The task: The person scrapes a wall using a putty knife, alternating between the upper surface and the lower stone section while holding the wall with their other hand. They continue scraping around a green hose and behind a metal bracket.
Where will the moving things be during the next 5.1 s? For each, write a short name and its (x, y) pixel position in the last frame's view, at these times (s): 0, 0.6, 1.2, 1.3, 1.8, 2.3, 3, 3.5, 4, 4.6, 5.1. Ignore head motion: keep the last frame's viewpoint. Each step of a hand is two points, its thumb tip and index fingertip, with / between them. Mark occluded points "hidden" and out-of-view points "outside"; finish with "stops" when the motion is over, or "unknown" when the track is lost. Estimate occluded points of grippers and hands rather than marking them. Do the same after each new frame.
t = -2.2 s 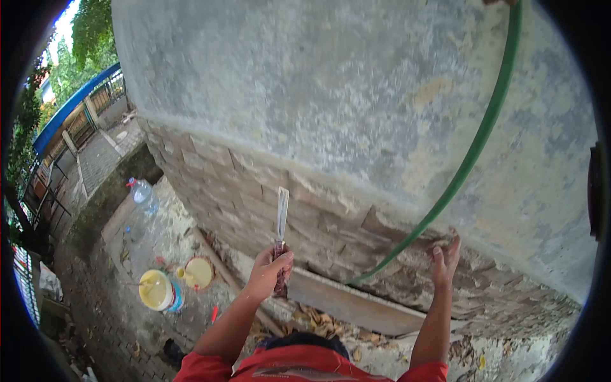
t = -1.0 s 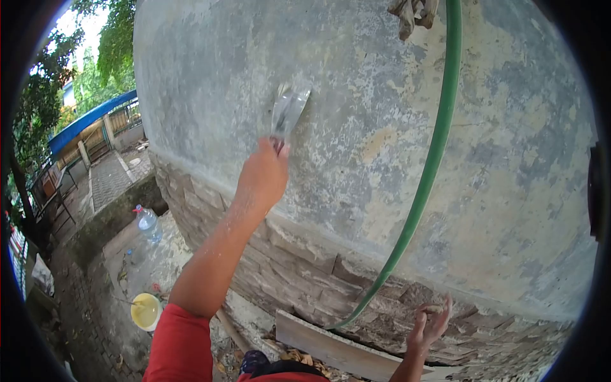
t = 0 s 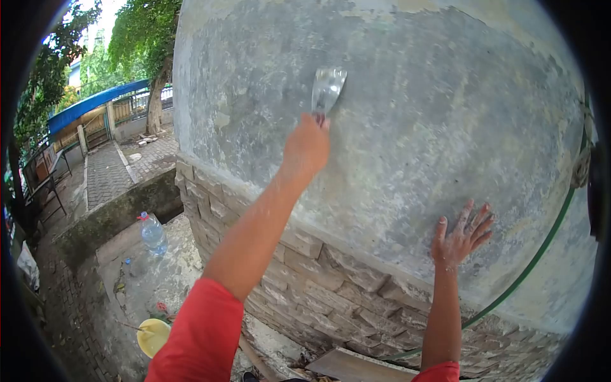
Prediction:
metal putty knife with dark red handle: (323, 105) (287, 81) (211, 72) (203, 49) (208, 36) (211, 43) (218, 11) (243, 7) (254, 4) (269, 49) (300, 88)
left hand: (326, 122)/(310, 125) (292, 89)/(282, 94) (210, 78)/(208, 81) (203, 53)/(202, 60) (206, 44)/(204, 53) (214, 47)/(209, 51) (221, 16)/(219, 25) (245, 11)/(242, 23) (255, 14)/(252, 25) (269, 55)/(261, 59) (302, 93)/(289, 96)
right hand: (445, 216)/(472, 199) (396, 174)/(410, 142) (339, 107)/(354, 77) (338, 106)/(353, 77) (336, 107)/(352, 77) (317, 96)/(329, 61) unknown

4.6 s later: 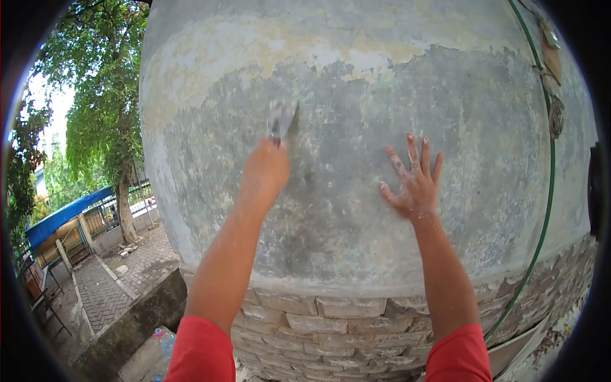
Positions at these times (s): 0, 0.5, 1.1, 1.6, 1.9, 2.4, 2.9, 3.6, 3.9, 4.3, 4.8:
metal putty knife with dark red handle: (279, 134) (332, 169) (350, 155) (392, 194) (393, 107) (396, 240) (424, 236) (494, 241) (509, 227) (508, 194) (521, 189)
left hand: (284, 142)/(271, 147) (339, 174)/(321, 180) (362, 164)/(337, 168) (399, 208)/(380, 212) (404, 119)/(383, 130) (401, 251)/(385, 254) (430, 253)/(416, 254) (503, 250)/(496, 256) (470, 184)/(454, 174) (465, 166)/(456, 140) (486, 159)/(481, 128)
right hand: (385, 183)/(390, 148) (443, 179)/(445, 144) (447, 178)/(449, 145) (448, 177)/(451, 145) (448, 173)/(454, 141) (451, 232)/(466, 201) (477, 262)/(494, 231) (497, 279)/(505, 253) (505, 257)/(515, 234) (506, 219)/(512, 194) (520, 215)/(523, 191)

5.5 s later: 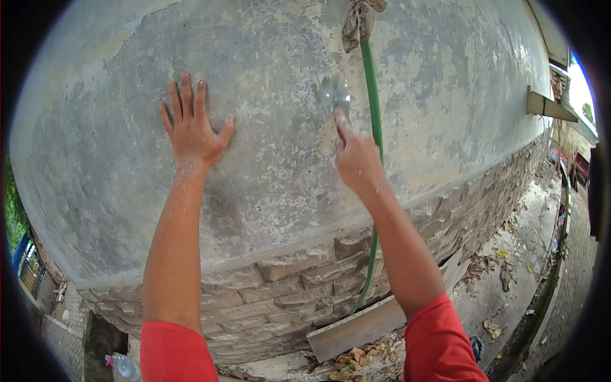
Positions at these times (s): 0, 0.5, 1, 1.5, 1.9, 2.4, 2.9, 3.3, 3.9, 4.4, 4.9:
metal putty knife with dark red handle: (340, 115) (343, 98) (338, 113) (308, 129) (309, 150) (453, 183) (472, 107) (479, 99) (499, 98) (508, 105) (508, 82)
left hand: (225, 114)/(203, 78) (223, 115)/(206, 78) (221, 115)/(203, 77) (221, 117)/(201, 80) (221, 114)/(199, 78) (355, 162)/(354, 135) (443, 119)/(444, 95) (445, 116)/(447, 95) (446, 118)/(445, 94) (450, 116)/(447, 93) (504, 103)/(504, 94)
right hand: (342, 143)/(341, 111) (344, 127)/(343, 99) (339, 141)/(339, 109) (312, 154)/(311, 124) (310, 163)/(313, 143) (447, 196)/(452, 173) (467, 114)/(470, 101) (473, 102)/(476, 90) (495, 99)/(496, 90) (504, 105)/(506, 100) (506, 86)/(506, 78)

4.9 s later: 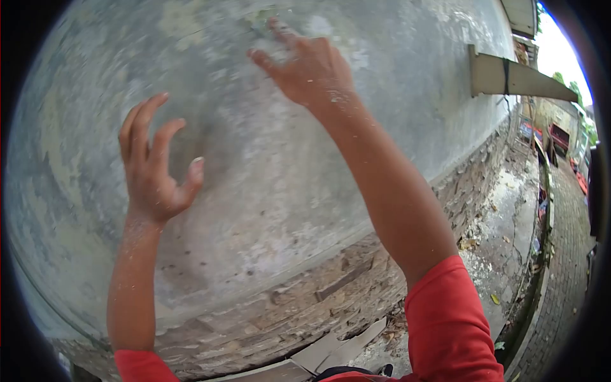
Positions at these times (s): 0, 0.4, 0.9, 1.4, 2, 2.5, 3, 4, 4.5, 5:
metal putty knife with dark red handle: (282, 36) (412, 127) (431, 130) (438, 91) (439, 69) (447, 93) (462, 97) (456, 101) (456, 89) (455, 106)
left hand: (190, 154)/(179, 120) (335, 102)/(332, 65) (338, 99)/(330, 62) (346, 98)/(331, 59) (414, 54)/(409, 21) (417, 73)/(422, 42) unknown
right hand: (253, 60)/(282, 28) (399, 136)/(410, 113) (421, 142)/(428, 119) (431, 99)/(434, 81) (435, 79)/(434, 61) (445, 100)/(443, 84) (460, 102)/(459, 91) (456, 106)/(455, 94) (455, 91)/(453, 81) (455, 112)/(453, 100)

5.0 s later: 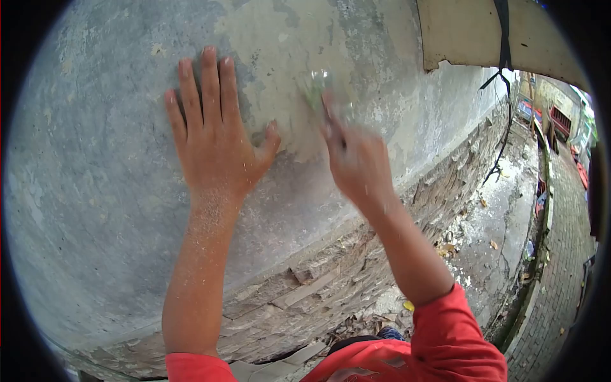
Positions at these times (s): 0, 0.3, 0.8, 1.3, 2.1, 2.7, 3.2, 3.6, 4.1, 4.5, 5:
metal putty knife with dark red handle: (329, 110) (348, 85) (399, 27) (417, 105) (446, 112) (445, 145) (456, 76) (449, 63) (446, 56) (445, 47) (447, 40)
left hand: (263, 119)/(229, 57) (271, 126)/(240, 62) (287, 120)/(265, 59) (334, 106)/(322, 57) (363, 176)/(363, 147) (421, 173)/(420, 145) (448, 121)/(444, 96) (446, 115)/(437, 97) (438, 106)/(432, 84) (433, 106)/(430, 83) (437, 109)/(434, 84)
right hand: (325, 127)/(325, 94) (343, 103)/(345, 74) (401, 40)/(400, 25) (417, 117)/(414, 93) (445, 116)/(442, 102) (443, 148)/(440, 134) (457, 83)/(452, 67) (454, 76)/(445, 56) (451, 71)/(441, 49) (450, 61)/(440, 38) (451, 58)/(442, 37)

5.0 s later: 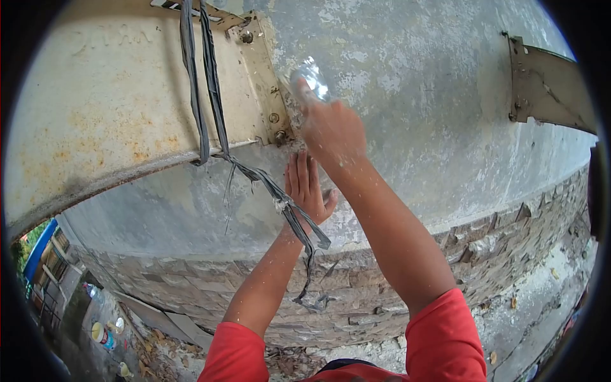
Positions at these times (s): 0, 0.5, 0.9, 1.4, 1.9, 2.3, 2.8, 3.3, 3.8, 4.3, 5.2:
metal putty knife with dark red handle: (311, 91) (307, 75) (313, 59) (287, 33) (304, 42) (302, 39) (310, 39) (293, 40) (353, 60) (410, 113) (373, 64)
left hand: (332, 188)/(310, 157) (353, 134)/(340, 111) (356, 121)/(321, 83) (351, 103)/(307, 65) (345, 82)/(300, 45) (343, 86)/(300, 52) (342, 91)/(298, 60) (336, 94)/(299, 65) (337, 94)/(301, 65) (340, 100)/(307, 63) (343, 102)/(309, 66)
right hand: (313, 120)/(307, 88) (312, 96)/(303, 74) (308, 70)/(304, 50) (292, 47)/(286, 30) (304, 53)/(300, 37) (305, 52)/(298, 35) (325, 48)/(313, 39) (312, 49)/(309, 50) (356, 74)/(343, 55) (407, 124)/(405, 98) (372, 77)/(367, 60)

